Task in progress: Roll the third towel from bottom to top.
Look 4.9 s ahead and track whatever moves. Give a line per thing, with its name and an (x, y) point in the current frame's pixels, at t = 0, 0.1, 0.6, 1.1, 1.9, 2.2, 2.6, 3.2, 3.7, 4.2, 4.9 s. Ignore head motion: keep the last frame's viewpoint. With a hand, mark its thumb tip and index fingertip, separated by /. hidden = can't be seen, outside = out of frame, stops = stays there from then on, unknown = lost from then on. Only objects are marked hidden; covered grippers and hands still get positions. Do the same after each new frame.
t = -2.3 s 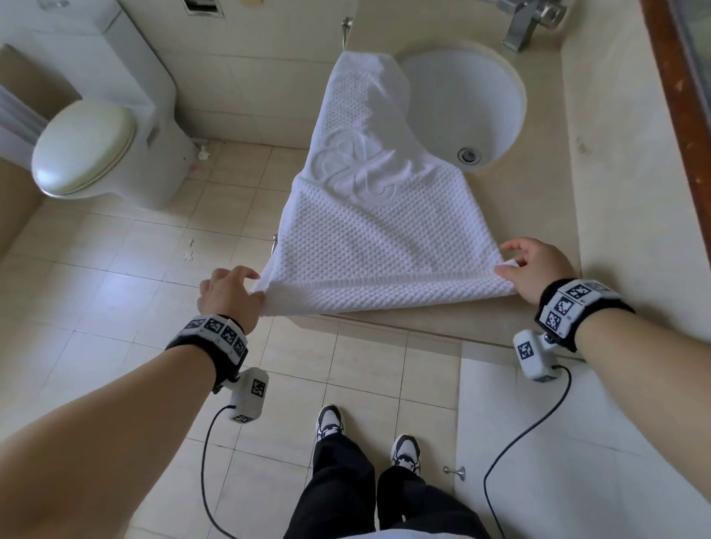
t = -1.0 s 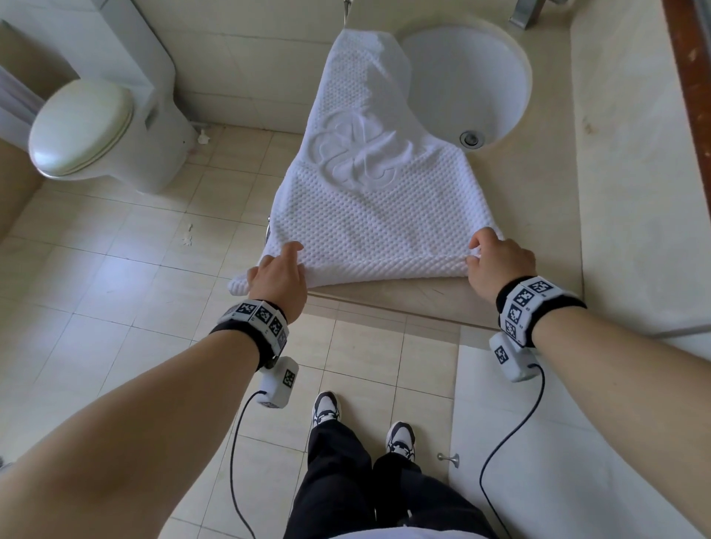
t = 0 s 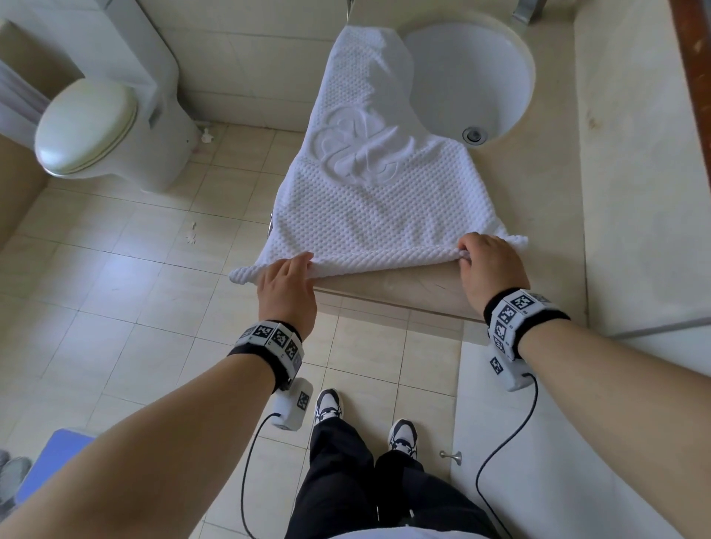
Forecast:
white textured towel with flower emblem: (372, 173) (372, 173) (393, 179) (379, 186) (379, 187) (380, 187) (378, 193) (375, 188) (374, 179) (372, 182) (376, 188)
left hand: (306, 279)/(307, 256) (310, 277)/(313, 254) (330, 266)/(336, 252) (311, 269)/(316, 250) (323, 291)/(319, 264) (311, 280)/(315, 258) (305, 278)/(314, 259) (311, 260)/(311, 244) (325, 248)/(325, 237) (336, 261)/(334, 247) (333, 284)/(328, 255)
right hand: (468, 260)/(464, 254) (474, 255)/(473, 253) (501, 269)/(508, 269) (475, 264)/(480, 259) (455, 292)/(464, 267) (461, 284)/(465, 264) (462, 280)/(466, 263) (440, 255)/(468, 249) (434, 249)/(470, 227) (444, 253)/(448, 250) (446, 276)/(453, 258)

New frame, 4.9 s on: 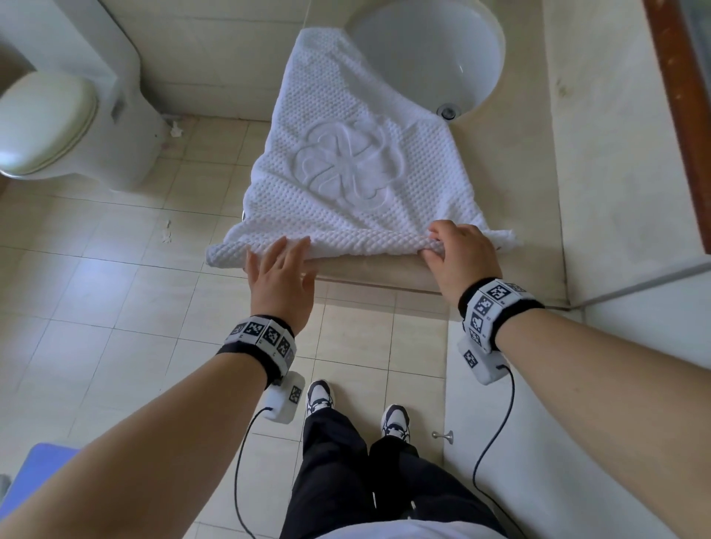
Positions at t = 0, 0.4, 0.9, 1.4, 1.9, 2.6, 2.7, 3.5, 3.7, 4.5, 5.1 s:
white textured towel with flower emblem: (349, 165) (353, 176) (355, 179) (354, 176) (353, 178) (356, 178) (356, 179) (357, 181) (359, 182) (360, 183) (354, 184)
left hand: (311, 268)/(304, 239) (313, 262)/(313, 236) (310, 249)/(311, 235) (320, 241)/(314, 223) (319, 276)/(314, 250) (307, 261)/(308, 235) (307, 258)/(308, 235) (322, 241)/(300, 225) (319, 239)/(300, 223) (318, 262)/(306, 235) (310, 244)/(300, 233)
right hand: (425, 252)/(432, 233) (434, 254)/(447, 243) (421, 237)/(448, 236) (422, 235)/(448, 223) (425, 263)/(433, 239) (428, 252)/(438, 235) (426, 250)/(437, 236) (430, 244)/(470, 246) (428, 245)/(471, 241) (435, 269)/(446, 243) (418, 235)/(446, 232)

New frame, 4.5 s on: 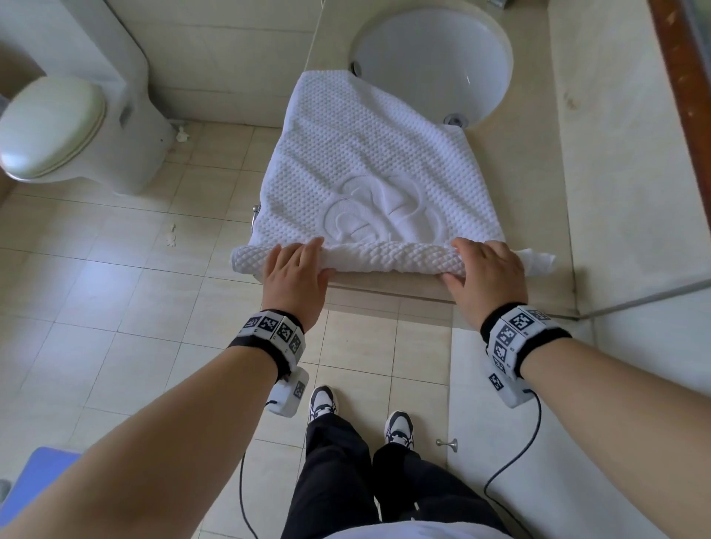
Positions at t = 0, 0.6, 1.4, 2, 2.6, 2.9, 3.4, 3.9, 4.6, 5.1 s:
white textured towel with flower emblem: (372, 191) (366, 192) (389, 185) (385, 195) (382, 194) (381, 191) (380, 192) (371, 188) (372, 175) (374, 176)
left hand: (328, 269)/(317, 242) (321, 251)/(311, 239) (372, 231)/(364, 216) (347, 245)/(337, 233) (343, 225)/(333, 211) (338, 272)/(347, 239) (333, 247)/(345, 223) (329, 230)/(339, 220) (339, 203)/(333, 180) (343, 240)/(341, 211)
right hand: (445, 277)/(456, 252) (429, 243)/(456, 241) (465, 246)/(507, 255) (441, 255)/(482, 259) (418, 278)/(444, 253) (420, 262)/(436, 233) (423, 281)/(438, 246) (416, 248)/(430, 229) (420, 225)/(439, 213) (406, 251)/(422, 231)

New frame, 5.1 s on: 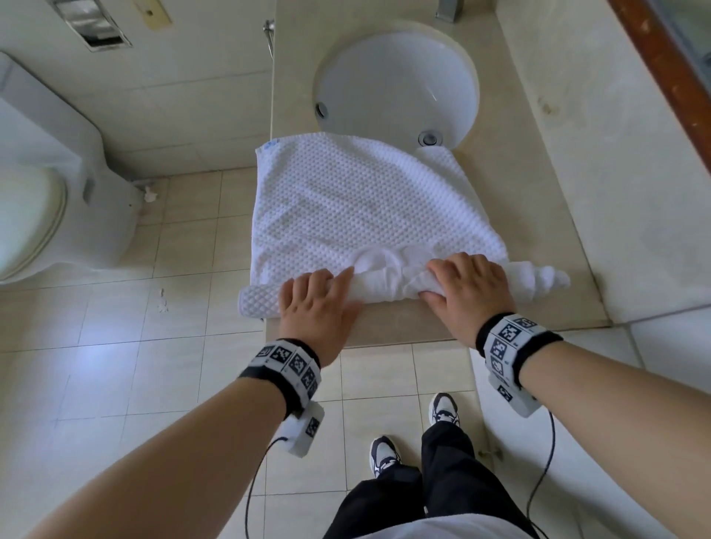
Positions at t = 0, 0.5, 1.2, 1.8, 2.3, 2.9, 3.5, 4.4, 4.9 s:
white textured towel with flower emblem: (374, 228) (372, 237) (369, 238) (373, 237) (370, 239) (372, 256) (369, 242) (370, 247) (369, 272)
left hand: (359, 303)/(348, 270) (352, 302)/(347, 265) (352, 276)/(333, 243) (352, 273)/(333, 248) (342, 314)/(346, 272) (347, 314)/(358, 279) (361, 274)/(350, 243) (360, 308)/(355, 266) (361, 315)/(362, 284)
right hand: (425, 297)/(434, 272) (429, 304)/(441, 279) (412, 288)/(439, 273) (439, 306)/(439, 274) (439, 311)/(436, 270) (439, 308)/(441, 270) (432, 278)/(459, 262) (438, 292)/(435, 260) (433, 307)/(434, 268)

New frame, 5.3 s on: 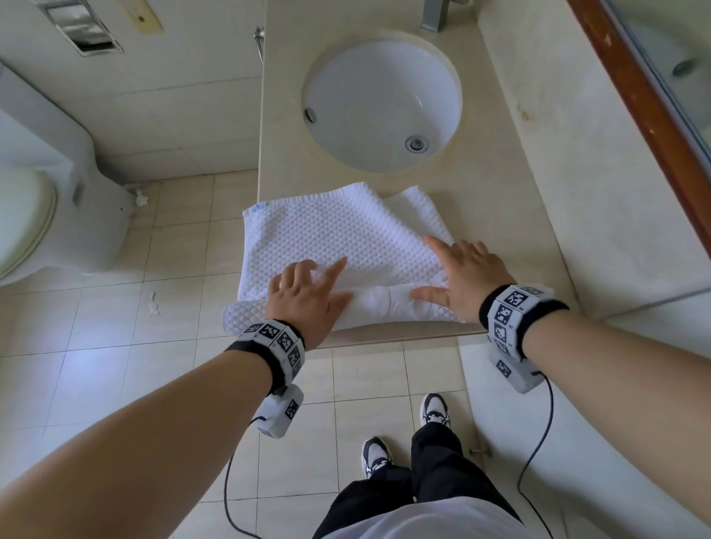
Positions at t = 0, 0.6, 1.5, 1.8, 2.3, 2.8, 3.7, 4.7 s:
white textured towel with flower emblem: (351, 267) (359, 261) (359, 269) (357, 287) (355, 271) (359, 268) (360, 269) (359, 275)
left hand: (348, 292)/(341, 258) (348, 277)/(341, 251) (348, 320)/(348, 289) (346, 323)/(355, 292) (350, 279)/(350, 256) (351, 275)/(347, 253) (339, 328)/(346, 290) (333, 286)/(338, 254)
right hand: (412, 291)/(428, 237) (416, 319)/(410, 288) (415, 322)/(411, 292) (412, 325)/(410, 297) (402, 289)/(421, 255) (402, 272)/(441, 231) (418, 311)/(418, 277) (401, 287)/(413, 246)

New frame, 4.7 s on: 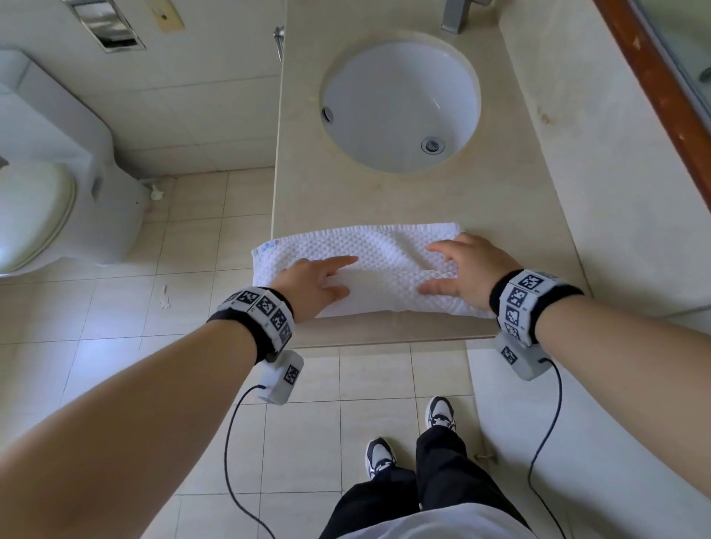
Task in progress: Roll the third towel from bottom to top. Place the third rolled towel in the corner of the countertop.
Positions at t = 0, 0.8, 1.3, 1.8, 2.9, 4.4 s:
white textured towel with flower emblem: (373, 275) (378, 271) (386, 267) (381, 301) (385, 277) (219, 137)
left hand: (347, 285)/(353, 253) (356, 295)/(353, 269) (355, 287)/(348, 259) (351, 311)/(346, 269) (362, 297)/(351, 253) (194, 139)/(211, 106)
right hand: (416, 287)/(428, 247) (422, 262)/(439, 245) (438, 299)/(440, 252) (431, 319)/(435, 279) (412, 293)/(428, 252) (234, 151)/(253, 116)

